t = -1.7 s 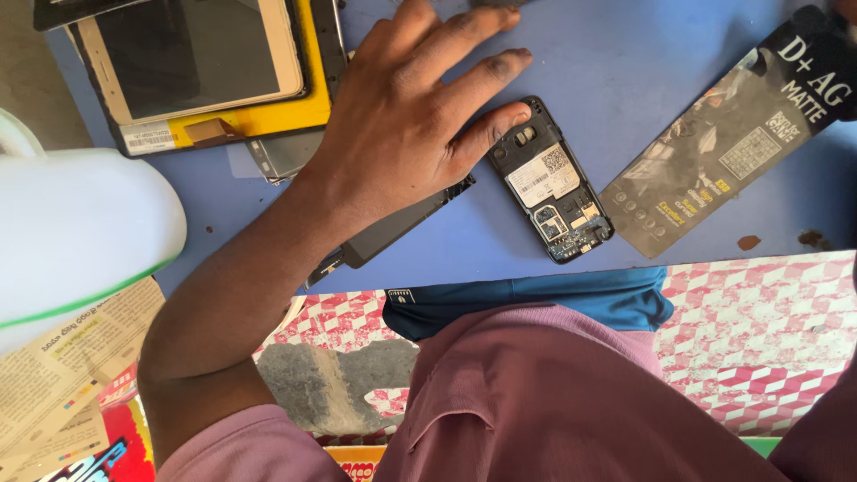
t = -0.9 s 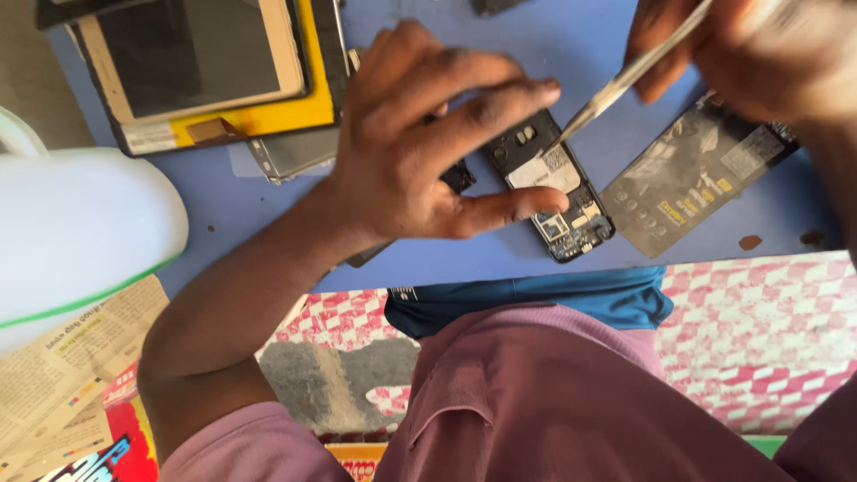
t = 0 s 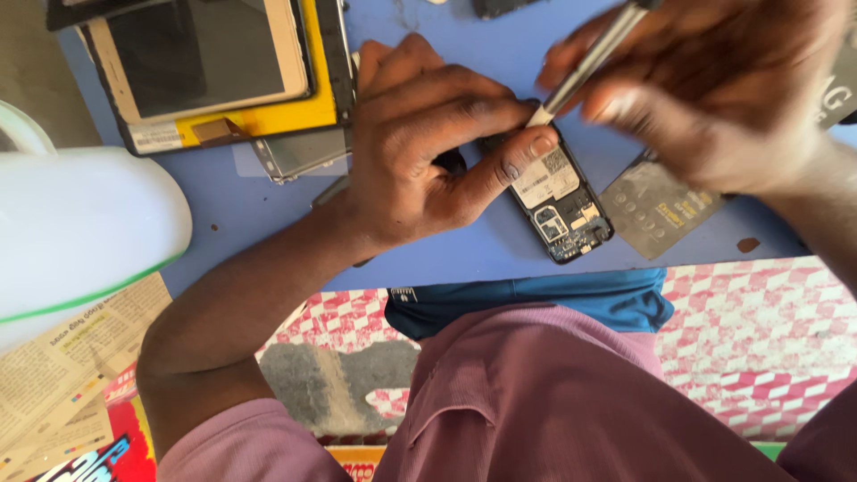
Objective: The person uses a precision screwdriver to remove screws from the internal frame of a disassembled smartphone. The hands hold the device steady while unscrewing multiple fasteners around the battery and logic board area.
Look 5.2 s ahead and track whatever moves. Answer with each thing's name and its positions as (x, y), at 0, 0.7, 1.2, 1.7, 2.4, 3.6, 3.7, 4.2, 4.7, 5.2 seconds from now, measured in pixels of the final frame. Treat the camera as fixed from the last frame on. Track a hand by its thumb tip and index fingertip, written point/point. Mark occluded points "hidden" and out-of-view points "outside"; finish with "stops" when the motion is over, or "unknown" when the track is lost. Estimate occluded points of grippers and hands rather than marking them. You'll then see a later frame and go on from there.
disassembled black phone with white label: (549, 181) (549, 182) (547, 166) (550, 115) (550, 126) stops
silver precision screwdriver: (589, 62) (595, 81) (608, 59) outside (619, 12) (613, 16) (612, 17) (614, 19) (615, 20) (626, 15)
left hand: (553, 151)/(533, 124) (512, 225)/(541, 131) (517, 214)/(505, 114) (554, 197)/(493, 89) (549, 187)/(517, 98) (539, 187)/(520, 107) (539, 188)/(520, 107) (538, 187)/(523, 103) (546, 186)/(534, 107) (543, 184)/(532, 114)
right hand: (603, 102)/outside (615, 92)/(590, 84) (639, 43)/(618, 44) outside outside/(639, 3) outside outside/(622, 0) outside/(625, 6) outside/(629, 9) (681, 1)/(653, 16)

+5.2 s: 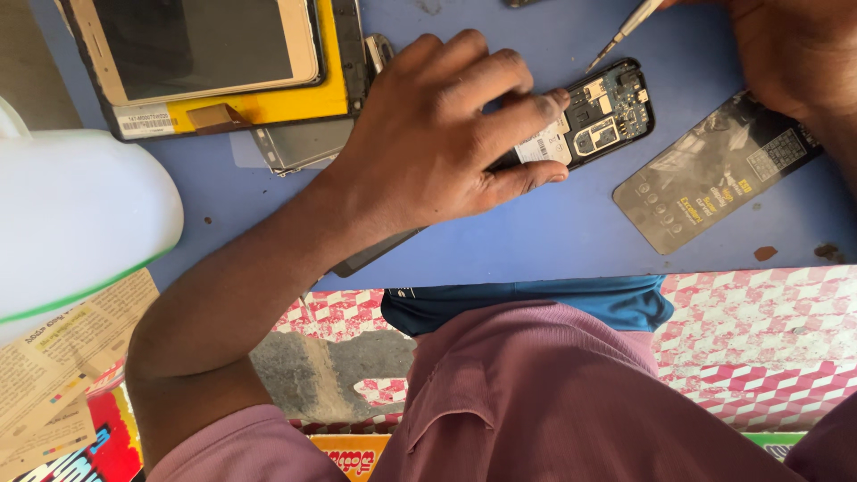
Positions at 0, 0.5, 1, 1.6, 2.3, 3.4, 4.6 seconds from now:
silver precision screwdriver: (647, 8) (643, 24) (644, 24) (643, 32) (641, 28) (667, 38) (702, 52)
right hand: outside/(675, 11) (692, 7)/(662, 18) (696, 17)/(670, 24) (675, 34)/(660, 45) (674, 38)/(657, 37) (676, 52)/(661, 57) (674, 68)/(666, 70)

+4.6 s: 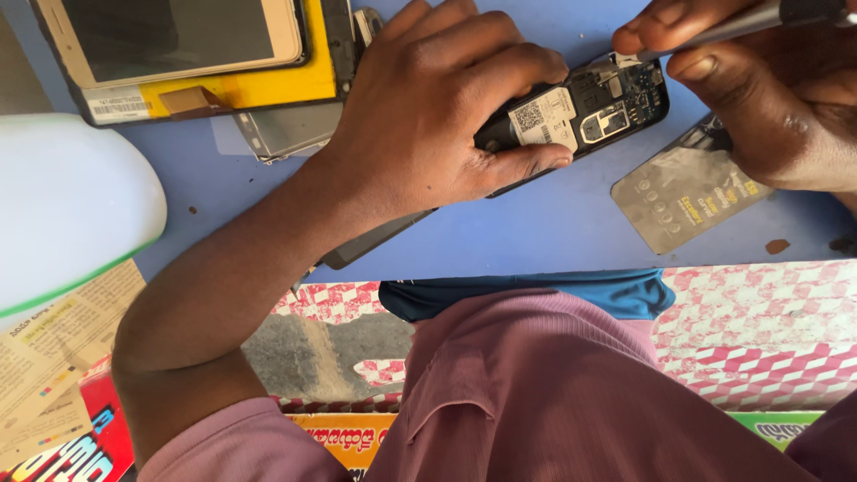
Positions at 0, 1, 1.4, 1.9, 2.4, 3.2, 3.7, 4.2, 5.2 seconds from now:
silver precision screwdriver: (720, 29) (714, 31) (714, 26) (704, 30) (681, 41) (678, 64) (678, 55) (653, 73) (703, 45)
left hand: (555, 163)/(552, 77) (557, 164)/(550, 88) (554, 165)/(545, 88) (553, 162)/(547, 91) (552, 168)/(544, 90) (543, 187)/(546, 94) (547, 191)/(538, 104) (551, 191)/(536, 106) (553, 192)/(544, 95)
right hand: (689, 46)/(680, 49) (676, 45)/(670, 41) (670, 42)/(668, 41) (659, 56)/(670, 58) (646, 74)/(660, 61) (631, 81)/(628, 63) (640, 88)/(624, 58) (630, 112)/(684, 60) (667, 91)/(674, 56)

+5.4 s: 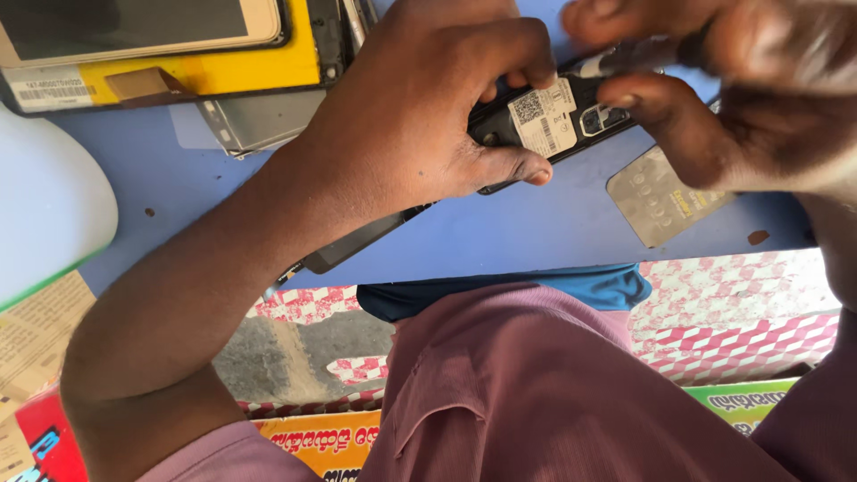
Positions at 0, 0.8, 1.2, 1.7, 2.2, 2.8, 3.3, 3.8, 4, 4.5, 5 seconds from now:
silver precision screwdriver: (663, 52) (666, 70) (644, 57) (670, 79) (691, 35) (640, 40) (645, 30) (707, 29) (702, 33) (661, 61) (678, 49)
right hand: (620, 103)/(638, 47) (619, 118)/(683, 111) (606, 93)/(632, 78) (609, 103)/(624, 89) (635, 68)/(651, 43) (662, 76)/(660, 68) (681, 50)/(661, 53) (679, 73)/(654, 80) (650, 76)/(650, 79) (644, 76)/(630, 57) (630, 97)/(622, 64)

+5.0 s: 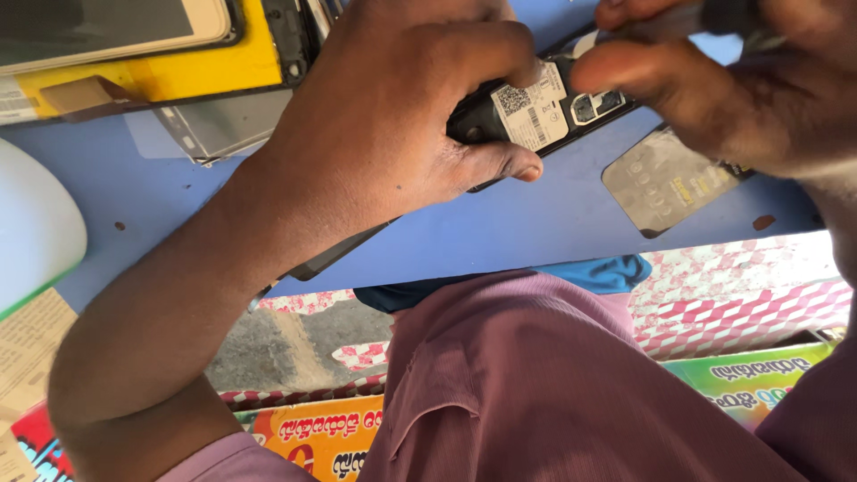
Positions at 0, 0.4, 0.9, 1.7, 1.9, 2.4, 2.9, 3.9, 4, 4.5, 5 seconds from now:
disassembled black phone with white label: (557, 103) (556, 101) (557, 93) (556, 95) (554, 95) (555, 95) (558, 92) (571, 89) stops
silver precision screwdriver: (676, 23) (655, 69) hidden hidden hidden hidden hidden (652, 7) outside outside (640, 1)
left hand: (529, 184)/(521, 84) (533, 182)/(516, 80) (530, 183)/(519, 79) (521, 189)/(519, 78) (524, 187)/(517, 78) (524, 190)/(518, 80) (527, 186)/(522, 76) (532, 130)/(537, 97) (532, 128)/(538, 98) (535, 130)/(531, 101) (534, 122)/(520, 106)
right hand: (626, 77)/(616, 42) (623, 110)/(628, 52) (682, 25)/outside (662, 20)/outside (662, 20)/outside (660, 17)/outside (660, 11)/outside outside outside outside outside

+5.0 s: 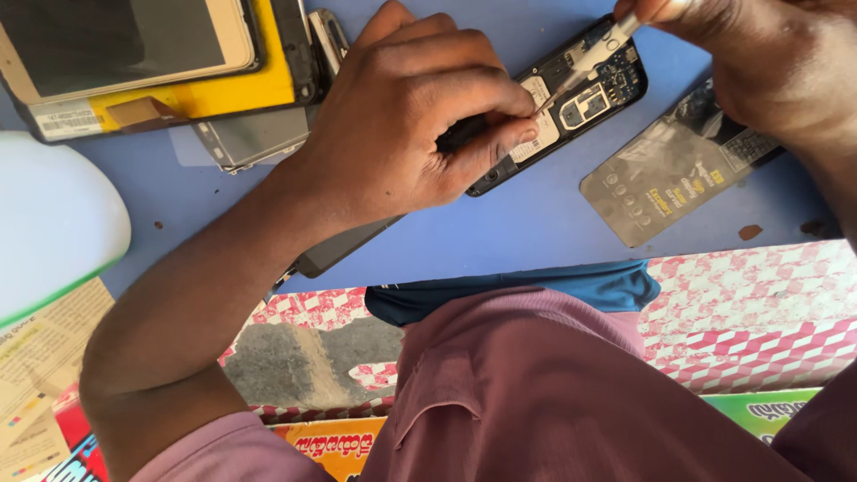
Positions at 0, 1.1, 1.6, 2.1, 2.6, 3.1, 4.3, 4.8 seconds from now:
silver precision screwdriver: (624, 29) (645, 20) (666, 17) (669, 12) (670, 8) (667, 9) (665, 34) (658, 41)
left hand: (523, 137)/(510, 123) (528, 143)/(516, 122) (534, 138)/(513, 123) (539, 134)/(526, 105) (540, 134)/(525, 102) (537, 137)/(522, 99) (528, 169)/(538, 82) (527, 169)/(538, 81)
right hand: (651, 9)/(638, 10) (695, 16)/outside (649, 51)/(655, 13) (666, 38)/(665, 23) (667, 33)/(663, 19) (663, 36)/(657, 22) (621, 90)/(632, 48) (612, 100)/(622, 60)

